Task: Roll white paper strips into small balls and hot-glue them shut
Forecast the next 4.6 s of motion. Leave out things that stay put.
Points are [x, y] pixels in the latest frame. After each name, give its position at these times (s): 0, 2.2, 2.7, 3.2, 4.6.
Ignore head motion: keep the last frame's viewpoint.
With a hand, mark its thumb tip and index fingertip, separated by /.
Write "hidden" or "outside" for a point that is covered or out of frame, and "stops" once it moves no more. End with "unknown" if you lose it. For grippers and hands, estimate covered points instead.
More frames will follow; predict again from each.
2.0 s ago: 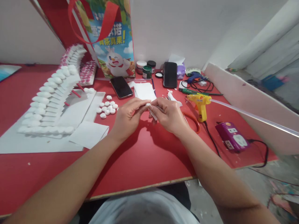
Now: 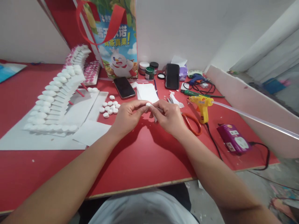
white paper ball with tail: [149, 105] [154, 108] [156, 109] [150, 104] [148, 103]
left hand: [151, 105]/[152, 106] [148, 107]/[150, 107] [148, 106]/[150, 107] [144, 102]/[146, 102] [149, 103]/[148, 104]

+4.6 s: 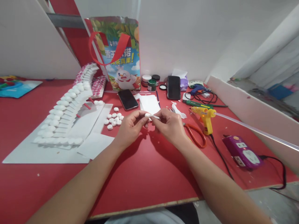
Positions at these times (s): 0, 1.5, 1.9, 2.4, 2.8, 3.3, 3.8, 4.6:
right hand: [150, 117]/[154, 122] [154, 113]/[150, 122] [150, 118]/[150, 121] [146, 117]/[152, 122] [145, 113]/[148, 121] [148, 117]/[150, 124] [152, 111]/[149, 119] [149, 116]/[149, 123]

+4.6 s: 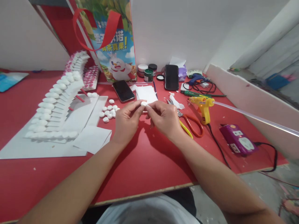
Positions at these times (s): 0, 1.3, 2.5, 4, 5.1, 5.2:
white paper ball with tail: [144, 105] [145, 110] [148, 110] [148, 108] [142, 113] [144, 114]
left hand: [147, 105]/[147, 103] [147, 109]/[149, 109] [149, 109]/[152, 107] [149, 111]/[149, 111] [143, 116]/[146, 115] [145, 115]/[146, 116]
right hand: [146, 106]/[146, 114] [148, 111]/[150, 117] [150, 109]/[151, 115] [152, 102]/[153, 103] [151, 110]/[147, 101] [149, 116]/[145, 105]

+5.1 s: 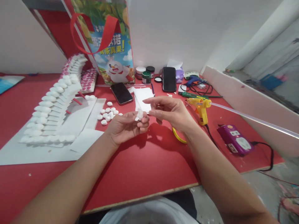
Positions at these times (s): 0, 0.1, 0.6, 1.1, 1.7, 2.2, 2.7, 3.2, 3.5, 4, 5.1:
white paper ball with tail: [140, 115] [142, 117] [144, 117] [145, 115] [145, 114] [145, 114] [146, 112] [146, 114] [145, 113] [145, 111] [141, 108]
yellow hot glue gun: [201, 106] [201, 106] [201, 106] [201, 106] [201, 106] [201, 106] [201, 106] [201, 106] [201, 106] [200, 105] [164, 111]
left hand: [141, 118]/[144, 117] [143, 118]/[144, 118] [146, 116]/[148, 117] [148, 115]/[148, 114] [150, 116]/[148, 113] [151, 116]/[148, 113] [150, 114]/[148, 111] [151, 114]/[149, 113] [147, 113]/[145, 111] [145, 111]/[144, 110] [141, 107]/[140, 105]
right hand: [149, 112]/[145, 103] [147, 118]/[143, 107] [149, 118]/[149, 119] [149, 114]/[151, 111] [148, 113]/[151, 115] [143, 114]/[149, 114] [145, 110]/[152, 113] [148, 113]/[151, 115] [159, 117]/[169, 122] [193, 113]/[200, 118] [156, 115]/[166, 130]

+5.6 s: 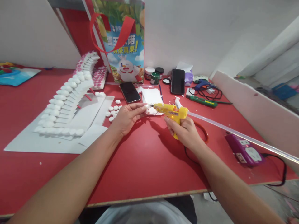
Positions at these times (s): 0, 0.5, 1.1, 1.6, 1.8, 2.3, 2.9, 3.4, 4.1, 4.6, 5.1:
white paper ball with tail: [149, 109] [148, 107] [149, 108] [148, 107] [149, 107] [154, 111] [154, 111] [152, 110] [154, 112] stops
yellow hot glue gun: [174, 114] [176, 112] [174, 114] [178, 113] [182, 111] [210, 109] stops
left hand: [148, 107]/[147, 105] [147, 106]/[146, 105] [148, 107]/[148, 107] [146, 106]/[146, 107] [148, 107]/[148, 106] [153, 111]/[153, 108] [154, 111]/[154, 109] [153, 110]/[152, 110] [154, 112]/[153, 111] [156, 112]/[154, 112] [157, 113]/[152, 114]
right hand: [165, 118]/[175, 133] [166, 117]/[175, 132] [165, 118]/[174, 132] [168, 116]/[176, 131] [172, 113]/[179, 128] [200, 113]/[204, 117] [201, 131]/[199, 124] [156, 112]/[155, 112] [158, 112]/[153, 113] [158, 114]/[151, 113] [155, 116]/[150, 115]

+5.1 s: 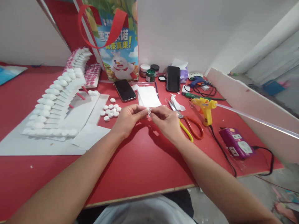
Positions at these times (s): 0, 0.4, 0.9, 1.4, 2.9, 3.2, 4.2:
left hand: [153, 110]/[148, 112] [153, 111]/[147, 113] [154, 112]/[144, 113] [151, 110]/[143, 109] [153, 111]/[153, 109] stops
right hand: [151, 113]/[146, 112] [153, 116]/[146, 113] [152, 118]/[145, 111] [151, 119]/[143, 105] [152, 115]/[148, 106] [157, 107]/[155, 103] [155, 108]/[156, 109]

